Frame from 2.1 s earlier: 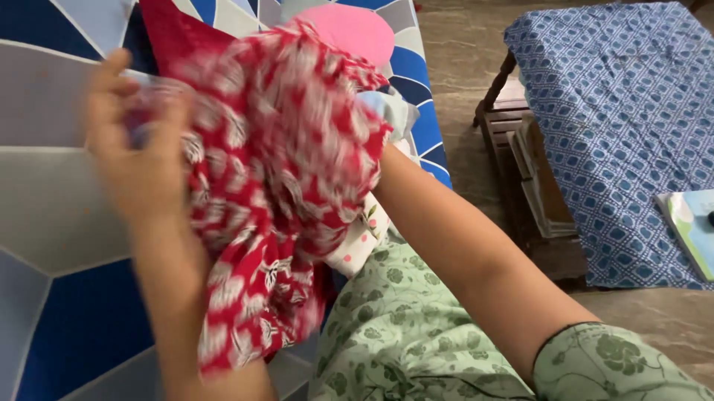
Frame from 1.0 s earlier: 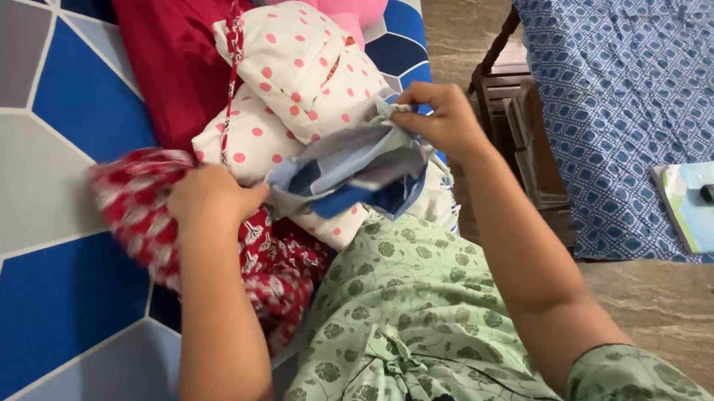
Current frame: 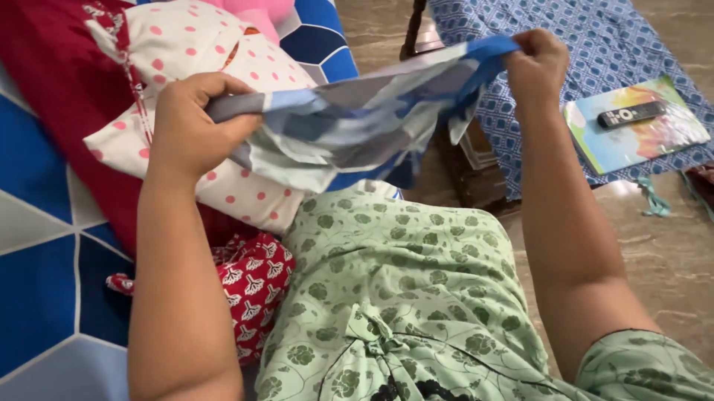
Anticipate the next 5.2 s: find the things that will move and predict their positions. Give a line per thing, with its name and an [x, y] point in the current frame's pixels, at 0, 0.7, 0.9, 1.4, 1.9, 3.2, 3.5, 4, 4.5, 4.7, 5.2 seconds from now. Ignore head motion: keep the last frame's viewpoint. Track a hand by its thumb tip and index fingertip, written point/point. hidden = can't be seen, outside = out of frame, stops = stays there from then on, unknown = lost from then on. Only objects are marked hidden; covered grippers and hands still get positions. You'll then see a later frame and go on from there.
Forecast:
blue geometric cushion cover: [357, 123] [346, 192] [352, 191] [348, 147] [413, 174] stops
white pink-dotted cushion cover: [218, 50] [218, 50] [218, 50] [218, 50] [218, 50] [233, 62] [218, 62] [245, 171] [223, 173] stops
left hand: [252, 111]/[248, 95] [268, 232]/[282, 225] [287, 262]/[300, 260] [265, 187]/[280, 157] [285, 235]/[304, 228] [249, 82]/[192, 92] [195, 51]/[161, 9] [185, 105]/[166, 79] [271, 128]/[267, 113] [278, 127]/[276, 117] [276, 122]/[275, 122]
right hand: [495, 55]/[498, 47] [418, 172]/[416, 168] [371, 146]/[368, 143] [418, 87]/[418, 66] [536, 234]/[525, 229] [289, 164]/[278, 122] [310, 115]/[317, 64] [305, 161]/[310, 130] [303, 111]/[309, 110] [305, 110]/[310, 109] [282, 120]/[286, 126]

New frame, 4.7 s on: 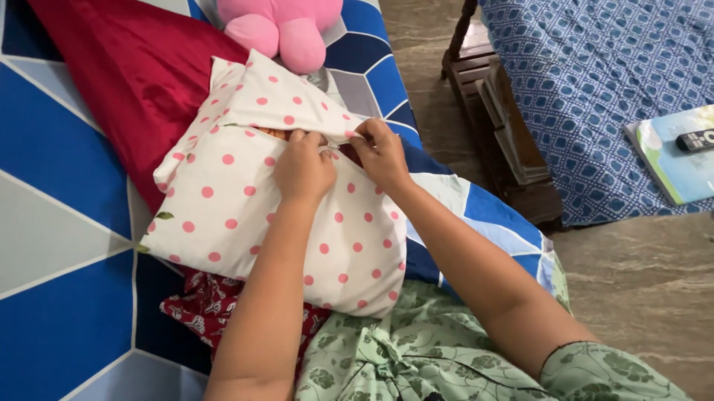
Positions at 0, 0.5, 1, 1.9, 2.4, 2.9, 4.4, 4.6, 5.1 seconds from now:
white pink-dotted cushion cover: [268, 200] [273, 199] [273, 204] [276, 195] [287, 198] [289, 194] [291, 188] [290, 189] [312, 203]
orange and maroon embroidered cushion: hidden hidden hidden [337, 158] [316, 145] [316, 156] [315, 154] [318, 148] [344, 145]
left hand: [325, 154]/[323, 144] [322, 149]/[322, 148] [324, 135]/[319, 150] [326, 135]/[315, 154] [397, 177]/[386, 177] [394, 188]/[394, 190] [388, 151]/[388, 160] [382, 160]/[382, 146] [341, 115]/[319, 87]
right hand: [353, 137]/[359, 136] [329, 147]/[333, 153] [331, 145]/[336, 149] [403, 185]/[401, 188] [412, 175]/[410, 181] [407, 187]/[406, 191] [407, 189]/[403, 193] [405, 178]/[403, 177] [371, 159]/[378, 140]

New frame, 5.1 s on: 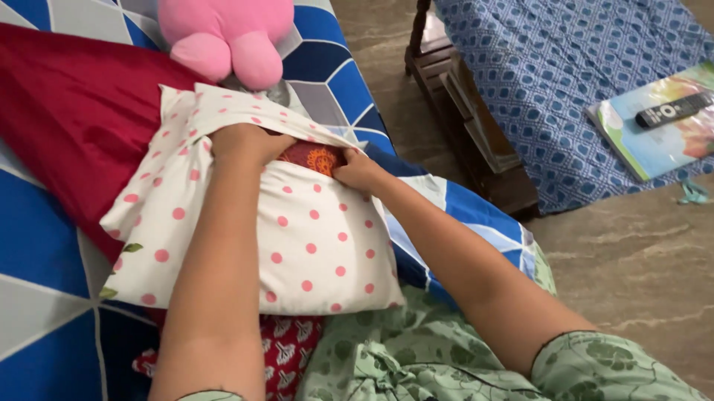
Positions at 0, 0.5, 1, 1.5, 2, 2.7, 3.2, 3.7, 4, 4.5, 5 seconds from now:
white pink-dotted cushion cover: [279, 223] [282, 212] [285, 251] [305, 295] [306, 263] [281, 153] [312, 173] [282, 165] [275, 162] [273, 167] [287, 188]
orange and maroon embroidered cushion: [307, 158] [302, 144] [293, 183] [286, 222] [306, 161] [400, 111] [400, 161] [392, 147] [385, 157] [383, 159] [387, 191]
left hand: [297, 129]/[271, 103] [277, 106]/[264, 98] [255, 171]/[241, 135] [233, 114]/[246, 133] [177, 142]/[214, 150] [234, 164]/[247, 169] [237, 215]/[251, 211] [141, 162]/[136, 162] [355, 229]/[350, 210] [355, 226]/[348, 224] [295, 233]/[282, 239]
right hand: [337, 167]/[342, 147] [333, 170]/[332, 154] [366, 193]/[345, 163] [325, 249]/[277, 171] [361, 183]/[333, 141] [428, 96]/[415, 69] [388, 191]/[390, 176] [396, 154]/[388, 138] [389, 153]/[375, 149] [388, 149]/[374, 145] [421, 194]/[410, 169]

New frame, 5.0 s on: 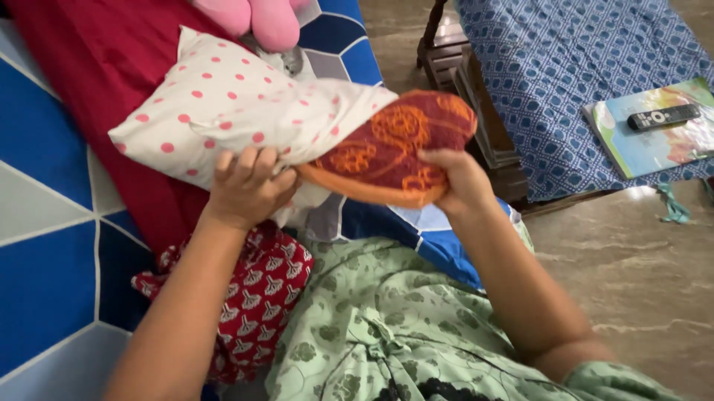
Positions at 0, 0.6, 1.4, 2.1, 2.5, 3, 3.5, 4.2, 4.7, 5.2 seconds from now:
white pink-dotted cushion cover: [296, 128] [327, 150] [328, 153] [319, 144] [308, 147] [193, 162] [280, 167] [328, 178] [395, 132] [467, 64]
orange and maroon embroidered cushion: [390, 147] [394, 198] [396, 210] [394, 213] [389, 213] [386, 149] [429, 151] [257, 19] [248, 31] [247, 29]
left hand: [298, 174]/[285, 178] [315, 117]/[287, 105] [305, 40]/[301, 65] [294, 15]/[302, 35] [243, 8]/[232, 33] [84, 87]/[83, 96] [286, 139]/[240, 98] [327, 175]/[321, 166] [306, 75]/[258, 76] [280, 60]/[268, 52]
right hand: [423, 151]/[414, 129] [426, 208]/[453, 205] [397, 158]/[416, 122] [391, 162]/[408, 127] [401, 170]/[414, 145] [471, 151]/[481, 145] [500, 147]/[507, 137] [372, 87]/[370, 85] [392, 144]/[390, 95] [468, 68]/[477, 29]

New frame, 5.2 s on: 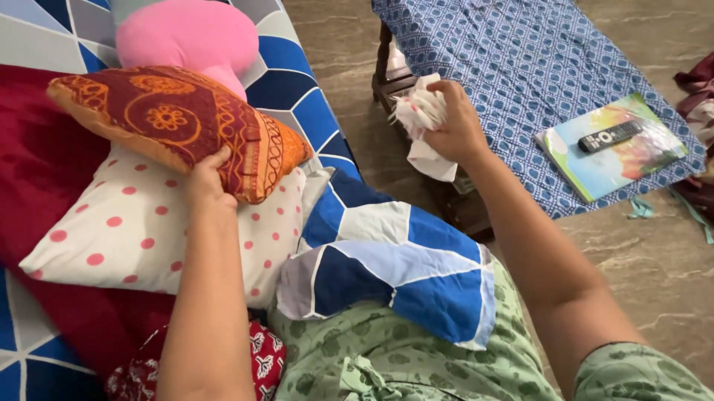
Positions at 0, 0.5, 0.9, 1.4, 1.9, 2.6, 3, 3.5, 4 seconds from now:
white pink-dotted cushion cover: [424, 125] [416, 162] [399, 179] [416, 190] [502, 279] [529, 196] [528, 128] [521, 133] [521, 133]
orange and maroon embroidered cushion: [184, 123] [220, 60] [248, 91] stops
white pink-dotted cushion: [156, 228] [156, 228] [197, 208] [213, 202] [393, 259] [404, 258] [389, 256] [315, 214] [290, 304]
left hand: [228, 144]/[215, 133] [194, 86]/[201, 69] [163, 165]/[113, 153] [195, 219]/[149, 232] [258, 193]/[237, 207] [316, 201]/[306, 212] [313, 213]/[295, 230] [157, 219]/[147, 266] [228, 314]/[205, 334]
right hand: [426, 129]/[429, 91] [430, 162]/[428, 136] [412, 177]/[407, 150] [448, 167]/[446, 153] [536, 260]/[523, 234] [545, 186]/[560, 167] [478, 152]/[490, 137] [423, 186]/[415, 141] [379, 271]/[372, 252]

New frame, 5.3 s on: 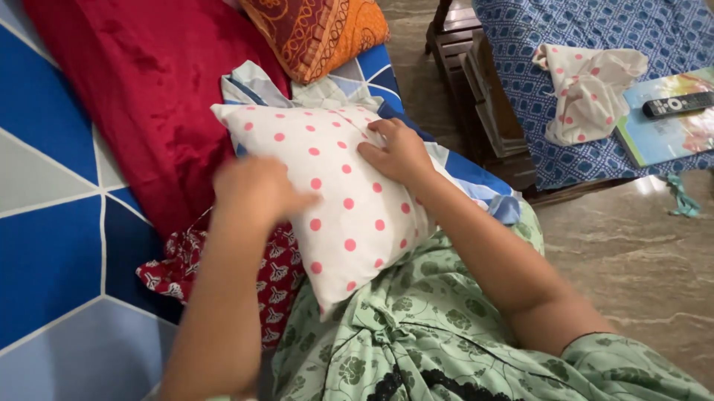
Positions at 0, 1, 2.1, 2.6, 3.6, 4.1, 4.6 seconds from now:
white pink-dotted cushion: [340, 189] [347, 205] [360, 199] [362, 197] [332, 103] [327, 161] [331, 163]
left hand: [321, 185]/[280, 181] [333, 115]/[312, 111] [361, 121]/[362, 95] [365, 118]/[365, 94] [334, 87]/[266, 22] [309, 185]/[293, 184] [272, 171]/[267, 173]
right hand: [361, 149]/[371, 128] [357, 81]/[360, 79] [352, 73]/[361, 74] [357, 60]/[368, 66] outside [283, 163]/[269, 162] [281, 162]/[287, 158]

